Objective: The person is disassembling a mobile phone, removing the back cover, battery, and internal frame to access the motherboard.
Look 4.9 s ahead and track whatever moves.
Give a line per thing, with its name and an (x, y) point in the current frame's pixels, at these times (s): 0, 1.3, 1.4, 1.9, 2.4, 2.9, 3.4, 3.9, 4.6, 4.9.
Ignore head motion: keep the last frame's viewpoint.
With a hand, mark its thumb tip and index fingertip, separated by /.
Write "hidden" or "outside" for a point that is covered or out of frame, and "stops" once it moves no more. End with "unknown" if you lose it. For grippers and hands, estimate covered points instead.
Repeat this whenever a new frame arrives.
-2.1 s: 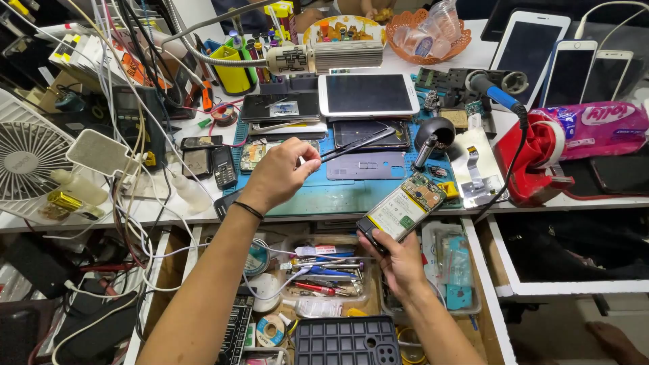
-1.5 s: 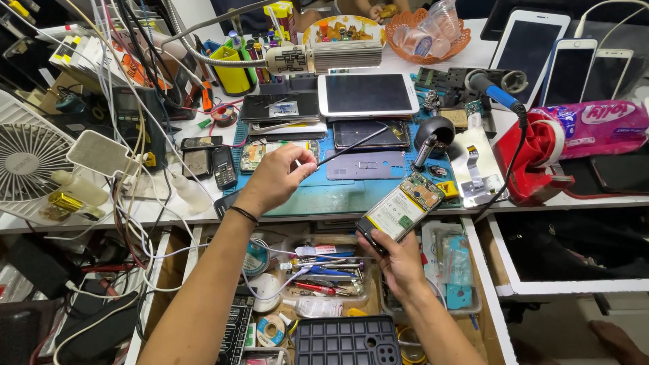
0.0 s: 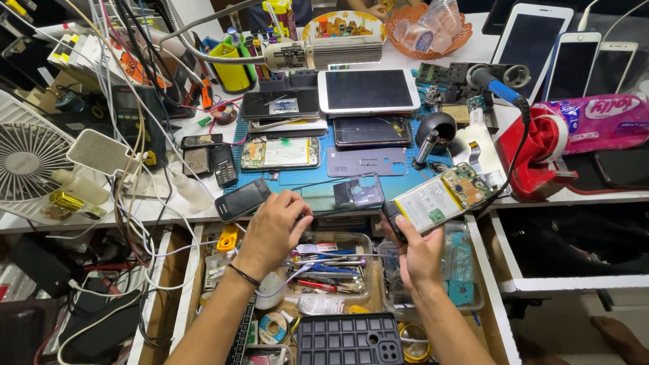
opened smartphone with exposed battery: (438, 201) (440, 200) (439, 200) (437, 200) (437, 197) (457, 191) (440, 196) (439, 199) stops
black phone inner frame: (333, 196) (323, 192) (323, 190) (317, 176) (320, 179) (342, 231) (381, 277) (406, 274) stops
left hand: (312, 219)/(305, 219) (291, 195)/(295, 192) (289, 189)/(293, 186) (282, 186)/(284, 177) (281, 188)/(282, 180) (303, 233)/(307, 227) (354, 261)/(359, 254) (361, 226)/(359, 225) (346, 176)/(355, 158) (343, 187)/(356, 170)
right hand: (399, 218)/(418, 204) (400, 217)/(422, 203) (399, 217)/(421, 203) (398, 217)/(418, 203) (396, 216)/(415, 201) (412, 209)/(434, 192) (396, 216)/(420, 197) stops

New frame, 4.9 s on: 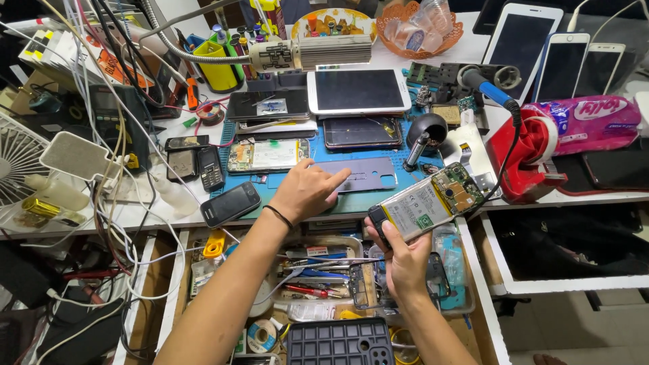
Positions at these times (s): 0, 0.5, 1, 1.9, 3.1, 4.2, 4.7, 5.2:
purple phone back cover: (354, 175) (348, 188) stops
left hand: (333, 191)/(345, 174) (332, 197)/(332, 180) (343, 189)/(338, 187) (337, 189)/(337, 184) (336, 163)/(348, 154) stops

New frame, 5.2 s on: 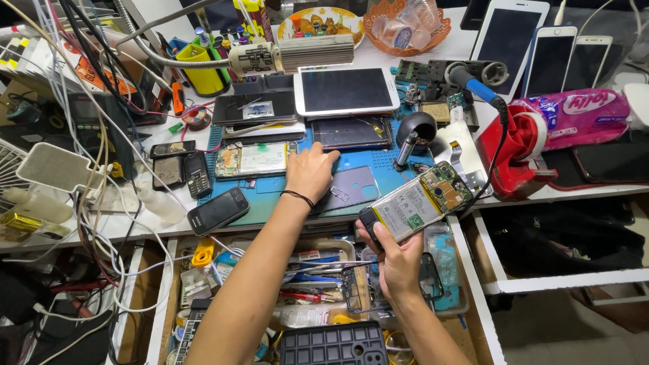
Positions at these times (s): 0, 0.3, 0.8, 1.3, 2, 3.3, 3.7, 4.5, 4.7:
left hand: (325, 163)/(338, 157) (322, 160)/(335, 155) (323, 162)/(335, 158) (319, 158)/(330, 152) (315, 163)/(335, 160) (316, 161)/(334, 158) (318, 165)/(335, 157) (300, 248)/(306, 233) (310, 289)/(313, 276)

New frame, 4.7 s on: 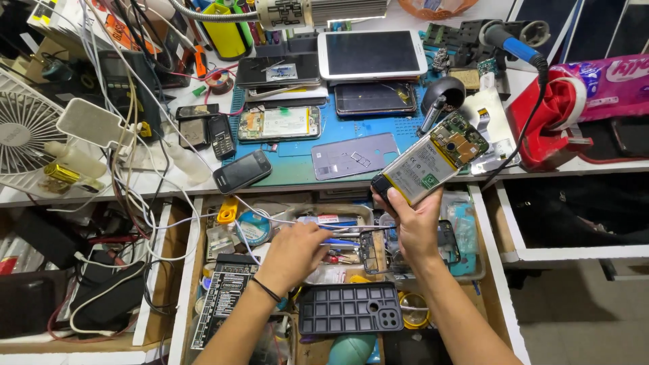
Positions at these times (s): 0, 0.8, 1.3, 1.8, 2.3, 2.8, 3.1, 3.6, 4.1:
opened smartphone with exposed battery: (429, 162) (423, 160) (437, 158) (442, 161) (441, 161) (443, 160) (441, 158) (447, 157) (456, 150)
black grid-pattern phone case: (350, 308) (350, 308) (350, 308) (350, 308) (350, 308) (350, 308) (351, 307) (338, 310) (382, 307)
left hand: (326, 251)/(328, 239) (323, 246)/(317, 241) (309, 238)/(308, 238) (314, 255)/(320, 246) (315, 252)/(320, 251) (307, 239)/(311, 235) (332, 307)/(337, 283) (328, 287)/(323, 283) (366, 280)/(363, 279)
right hand: (392, 190)/(424, 167) (393, 194)/(459, 159) (396, 195)/(419, 159) (400, 195)/(393, 190) (399, 196)/(390, 193) (400, 195)/(391, 192) (399, 196)/(390, 193) (401, 193)/(394, 192) (411, 187)/(404, 186)

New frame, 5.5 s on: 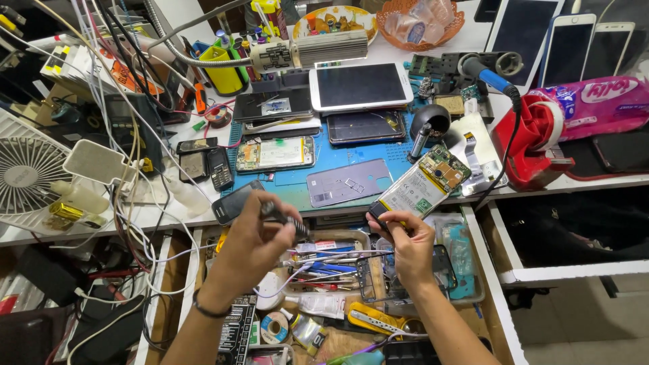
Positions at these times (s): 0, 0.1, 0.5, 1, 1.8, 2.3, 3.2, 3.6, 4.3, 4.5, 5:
opened smartphone with exposed battery: (420, 188) (418, 188) (415, 191) (414, 191) (417, 190) (443, 182) (383, 199) (393, 194) (385, 195) (387, 196) (381, 195)
dark precision screwdriver: (284, 220) (283, 182) (315, 145) (321, 142) (324, 141) (328, 139) (296, 202) (314, 238) stops
left hand: (292, 233)/(285, 215) (290, 187)/(278, 173) (317, 147)/(305, 132) (321, 143)/(315, 133) (324, 143)/(322, 133) (325, 140)/(319, 128) (295, 204)/(279, 194) (313, 244)/(297, 233) (314, 247)/(300, 238) (318, 248)/(304, 241) (318, 245)/(304, 235)
right hand: (389, 220)/(380, 219) (388, 220)/(379, 219) (383, 222)/(374, 220) (383, 222)/(374, 223) (385, 221)/(376, 223) (401, 213)/(393, 214) (362, 231)/(352, 225) (371, 229)/(360, 224) (368, 229)/(356, 232) (361, 230)/(358, 229) (367, 227)/(359, 235)

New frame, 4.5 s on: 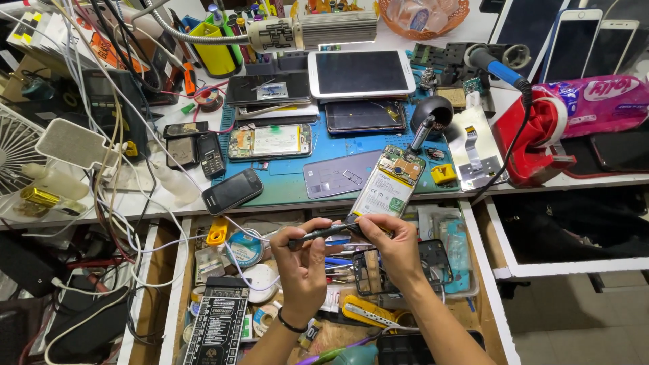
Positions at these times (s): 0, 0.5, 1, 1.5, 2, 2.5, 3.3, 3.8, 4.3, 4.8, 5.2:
opened smartphone with exposed battery: (388, 189) (383, 187) (381, 188) (378, 189) (373, 193) (382, 191) (395, 185) (393, 185) (388, 186) stops
dark precision screwdriver: (321, 234) (319, 231) (319, 232) (318, 231) (318, 229) (302, 225) (306, 228) (319, 233) (320, 233) (320, 232) hidden
left hand: (319, 242)/(304, 234) (318, 238)/(304, 228) (319, 238)/(306, 228) (316, 237)/(302, 221) (314, 235)/(303, 220) (301, 232)/(284, 220) (303, 237)/(288, 225) (316, 244)/(305, 233) (319, 245)/(310, 234) (321, 244)/(312, 233) (331, 241)/(332, 232)
right hand: (361, 223)/(357, 222) (368, 220)/(358, 228) (366, 222)/(356, 229) (363, 225)/(356, 235) (362, 226)/(354, 239) (364, 229)/(357, 230) (362, 227)/(360, 221) (361, 227)/(363, 200) (357, 230)/(366, 193) stops

